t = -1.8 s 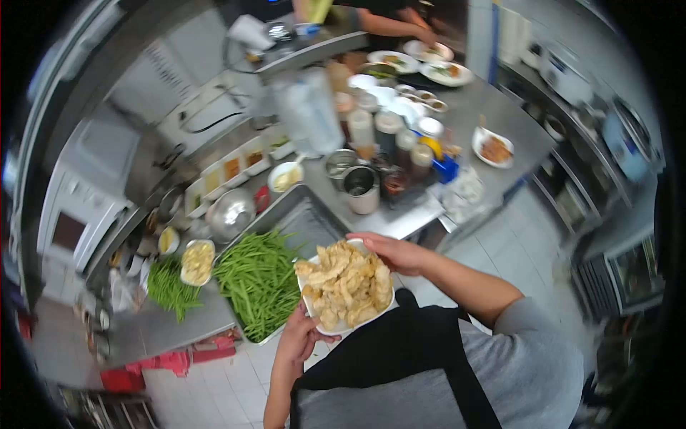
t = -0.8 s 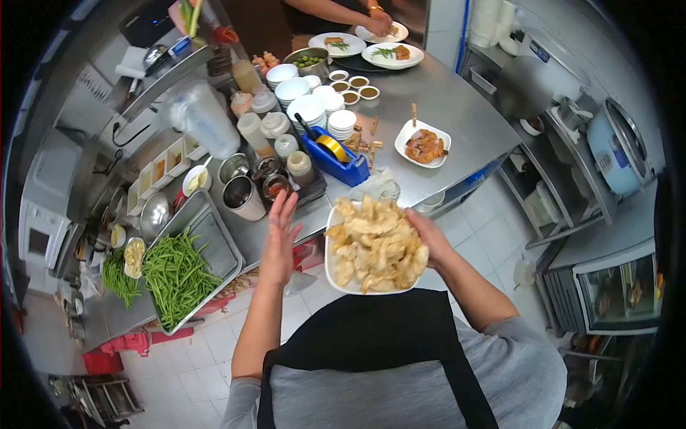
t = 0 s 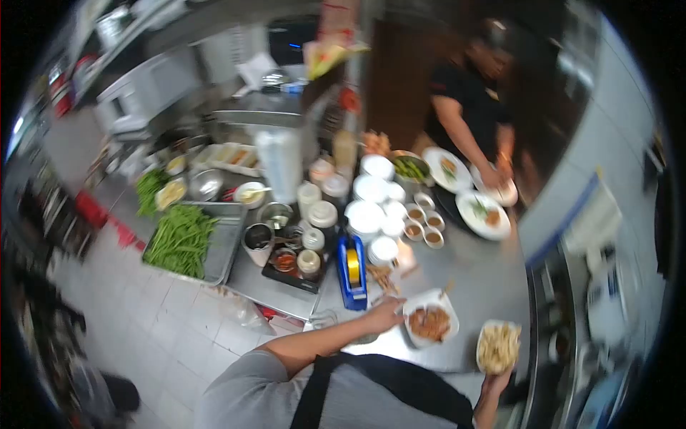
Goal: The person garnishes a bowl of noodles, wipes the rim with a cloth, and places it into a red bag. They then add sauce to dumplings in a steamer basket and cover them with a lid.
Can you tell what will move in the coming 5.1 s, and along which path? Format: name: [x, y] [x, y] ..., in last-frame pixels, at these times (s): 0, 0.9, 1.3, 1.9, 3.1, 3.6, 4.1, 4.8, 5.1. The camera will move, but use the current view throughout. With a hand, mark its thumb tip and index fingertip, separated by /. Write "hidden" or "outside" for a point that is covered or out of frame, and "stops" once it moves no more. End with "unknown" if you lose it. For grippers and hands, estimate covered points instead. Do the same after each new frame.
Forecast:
white square plate of battered fried pieces: [498, 347] [503, 338] [483, 336] [461, 331] [446, 322] [439, 315] stops
white dish of sliced roast meat: [430, 320] [470, 282] [472, 274] stops
left hand: [403, 318]/[404, 302] [456, 275]/[453, 276] [423, 276]/[414, 258] [405, 297]/[406, 293] [391, 298]/[390, 294] [387, 296]/[387, 288] [383, 315]/[374, 304] [206, 326]/[206, 325] [202, 298]/[204, 298]
right hand: [513, 361]/[509, 349] [519, 354]/[511, 347] [505, 339]/[496, 332] [484, 336]/[473, 332] [468, 335]/[465, 329] [487, 327]/[491, 321] [475, 317]/[473, 308] [284, 335]/[283, 336] [251, 328]/[248, 311]

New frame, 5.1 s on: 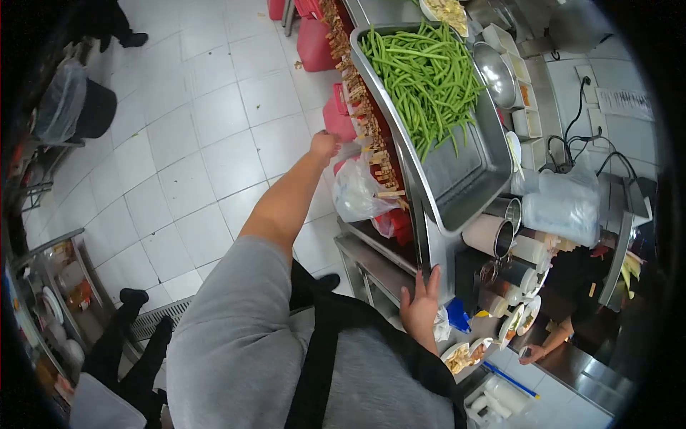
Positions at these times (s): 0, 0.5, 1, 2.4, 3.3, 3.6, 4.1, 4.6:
wooden clothespin: hidden hidden hidden hidden [369, 221] [459, 351] [463, 368] [462, 357]
left hand: [337, 133]/[339, 135] [341, 114]/[352, 122] [342, 79]/[353, 86] [340, 70]/[346, 77] [387, 233]/[393, 212] [458, 358]/[485, 346] [457, 376]/[467, 368] [469, 361]/[477, 349]
right hand: [407, 290]/[422, 272] [410, 286]/[414, 283] [409, 284]/[413, 282] [412, 282]/[418, 279] [421, 315]/[428, 302] [472, 372]/[478, 362] [469, 371]/[466, 371] [466, 375]/[461, 361]

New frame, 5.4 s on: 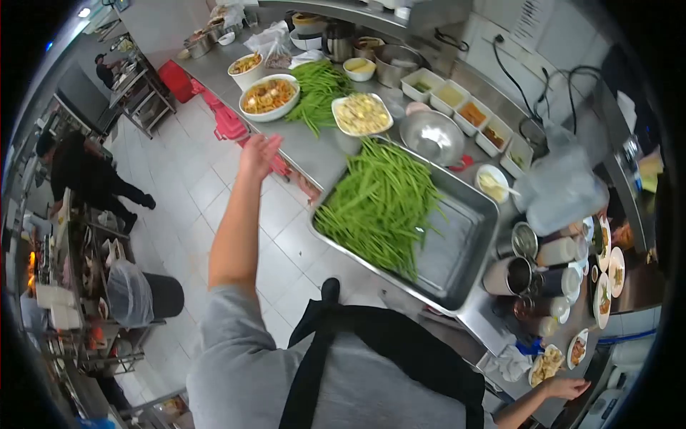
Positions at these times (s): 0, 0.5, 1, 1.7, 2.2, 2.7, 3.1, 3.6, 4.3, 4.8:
round white bowl of noodles: [269, 98] [268, 98] [267, 126] [491, 352] [493, 391] [489, 390] [490, 389] [489, 397] [486, 403] [438, 391]
whitish wiping cloth: [510, 361] [510, 361] [512, 364] [514, 367] [520, 360] [515, 364] [522, 379] [523, 358] [522, 366] [509, 363]
left hand: [259, 133]/[265, 133] [271, 112]/[270, 110] [239, 153]/[250, 143] [445, 359]/[458, 333] [462, 390]/[474, 361] [458, 390]/[469, 359] [459, 390]/[469, 357] [459, 390]/[474, 361] [457, 399]/[471, 371] [386, 414]/[385, 357]
right hand: [586, 380]/[590, 380] [566, 300]/[577, 281] [535, 337]/[543, 329] [520, 379]/[521, 378] [525, 373]/[526, 369] [518, 382]/[517, 375] [509, 399]/[507, 393] [526, 371]/[523, 370] [522, 384]/[521, 382] [511, 373]/[519, 369]

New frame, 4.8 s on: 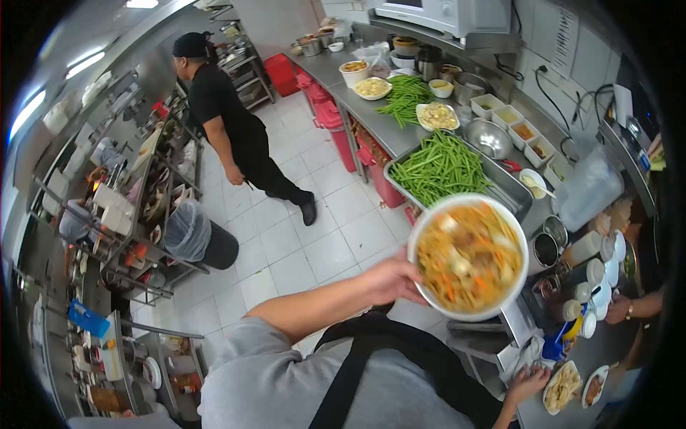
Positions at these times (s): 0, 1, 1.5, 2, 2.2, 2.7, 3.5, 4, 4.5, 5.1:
round white bowl of noodles: [468, 257] [361, 97] [458, 110] [475, 117] [477, 119] [472, 113] [468, 115] [490, 184] [487, 378] outside
pinch of brown fried garnish: hidden hidden hidden [512, 107] [482, 105] [474, 107] [469, 109] [492, 176] [489, 379] outside
pinch of chopped green onion: hidden hidden hidden hidden hidden hidden [543, 134] [508, 176] [498, 385] outside
left hand: [422, 278]/[429, 242] [335, 117]/[342, 113] [434, 115]/[431, 110] [455, 120]/[449, 115] [457, 121]/[451, 116] [451, 116]/[448, 112] [448, 121]/[442, 117] [452, 172]/[464, 167] [459, 356]/[484, 338] [512, 428]/[527, 410]
right hand: [530, 367]/[539, 365] [539, 142]/[536, 141] [535, 151]/[538, 153] [510, 99]/[510, 99] [483, 94]/[484, 94] [560, 154]/[559, 155] [542, 129]/[542, 129] [523, 139]/[524, 136] outside outside

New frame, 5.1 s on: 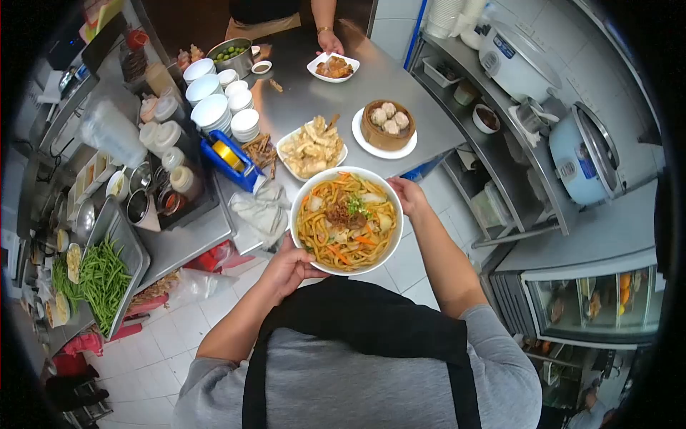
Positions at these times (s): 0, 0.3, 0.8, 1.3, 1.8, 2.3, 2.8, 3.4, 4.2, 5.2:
white square plate of battered fried pieces: [312, 148] [312, 148] [312, 148] [312, 148] [315, 144] [311, 99] [318, 70] stops
wooden clothespin: [333, 121] hidden hidden hidden [331, 124] [330, 76] [340, 47] [339, 51] hidden hidden
round white bowl of noodles: [346, 221] [364, 125] [353, 69] [334, 68] [333, 66] [355, 61] [366, 64] stops
pinch of brown fried garnish: [343, 217] [361, 119] [350, 63] [335, 60] [334, 60] [356, 57] [367, 60] [367, 60] hidden hidden
pinch of chopped green onion: [356, 206] [372, 110] [353, 56] [335, 55] [334, 53] [356, 52] [367, 55] [367, 55] hidden hidden
bamboo dumpling steamer on a white plate: [387, 125] [402, 110] [404, 114] [412, 112] [411, 116] [411, 116] [411, 116] [360, 132] [317, 136] [317, 136]
squeeze bottle of red sauce: [176, 162] [176, 162] [176, 162] [176, 162] [176, 162] [176, 162] [176, 162] [176, 162] [176, 162] [100, 66]
left hand: [311, 257]/[304, 224] [335, 154]/[326, 133] [353, 84]/[337, 86] [350, 80]/[334, 87] [314, 170]/[294, 171] [306, 119]/[290, 119] [311, 82]/[298, 84] [348, 199]/[342, 196] [230, 322]/[225, 316] [143, 275]/[141, 263]
right hand: [393, 178]/[386, 180] [401, 157]/[411, 158] [427, 125]/[431, 117] [432, 111]/[429, 109] [381, 62]/[376, 65] [379, 63]/[372, 58] [400, 67]/[396, 70] [390, 123]/[390, 124] [262, 201]/[249, 192] [98, 61]/[127, 4]

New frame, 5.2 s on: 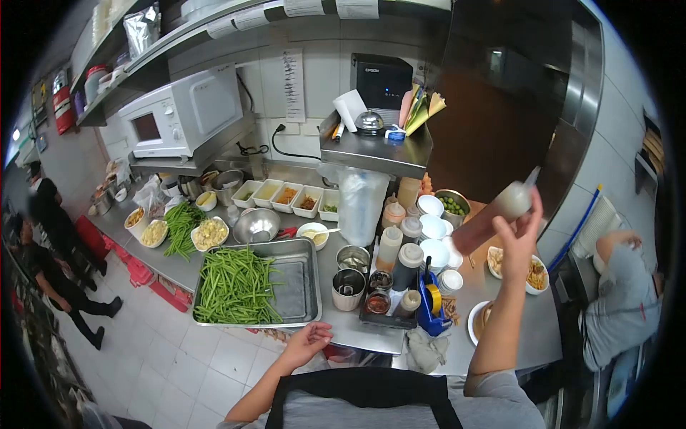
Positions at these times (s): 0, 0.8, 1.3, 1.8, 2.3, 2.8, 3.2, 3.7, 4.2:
squeeze bottle of red sauce: [493, 220] [430, 418] [464, 294] [411, 281] [397, 290] [397, 290] hidden hidden hidden
white paper order slip: [303, 6] [303, 6] [303, 6] [303, 6] [303, 6] [301, 4] [191, 249] [159, 193] hidden
left hand: [328, 341]/[329, 329] [344, 360]/[347, 353] [328, 371]/[336, 359] [252, 355]/[252, 344] [232, 321]/[240, 317] [231, 334]/[232, 325] [188, 285]/[175, 259] [159, 195]/[158, 191] [156, 197]/[151, 193]
right hand: [498, 217]/[525, 191] [418, 416]/[435, 416] [455, 293]/[471, 284] [406, 287]/[417, 273] [421, 267]/[434, 267] [287, 16]/[289, 11] [199, 248]/[183, 244] [202, 259]/[201, 246] [212, 268]/[211, 259]

